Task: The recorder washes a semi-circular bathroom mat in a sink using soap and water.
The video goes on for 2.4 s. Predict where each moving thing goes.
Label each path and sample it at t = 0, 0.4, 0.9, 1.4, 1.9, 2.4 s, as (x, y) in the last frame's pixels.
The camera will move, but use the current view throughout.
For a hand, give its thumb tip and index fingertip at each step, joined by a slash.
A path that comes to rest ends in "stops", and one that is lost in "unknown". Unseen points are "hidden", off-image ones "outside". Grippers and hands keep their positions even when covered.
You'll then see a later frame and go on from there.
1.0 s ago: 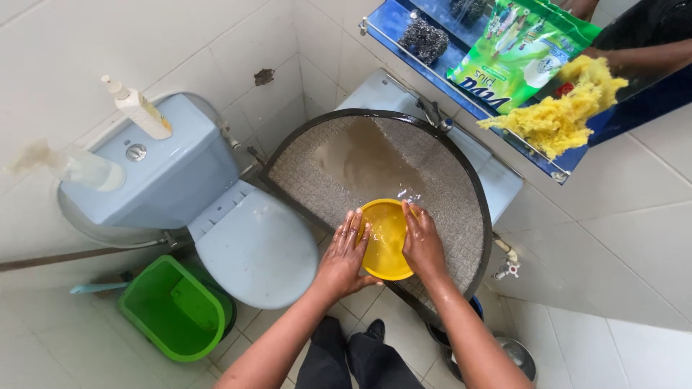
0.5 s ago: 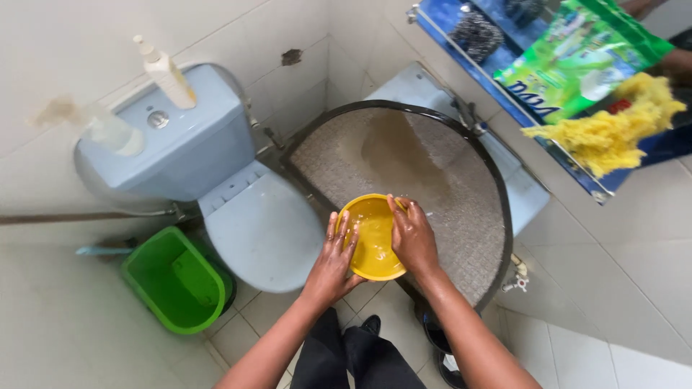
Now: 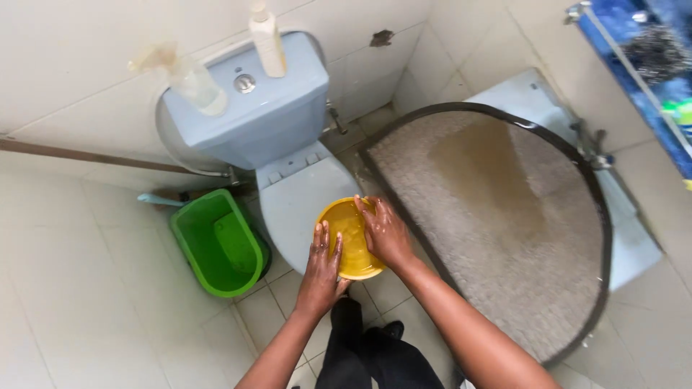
yellow plastic bowl: (351, 238) (323, 230) (319, 227) (333, 233) stops
left hand: (351, 280)/(339, 233) (329, 262)/(315, 228) (328, 253)/(316, 224) (389, 226)/(377, 193) (452, 182)/(457, 155) (517, 208)/(511, 183)
right hand: (370, 225)/(358, 197) (336, 218)/(322, 197) (335, 218)/(319, 196) (372, 210)/(370, 187) (458, 190)/(471, 165) (532, 227)/(559, 209)

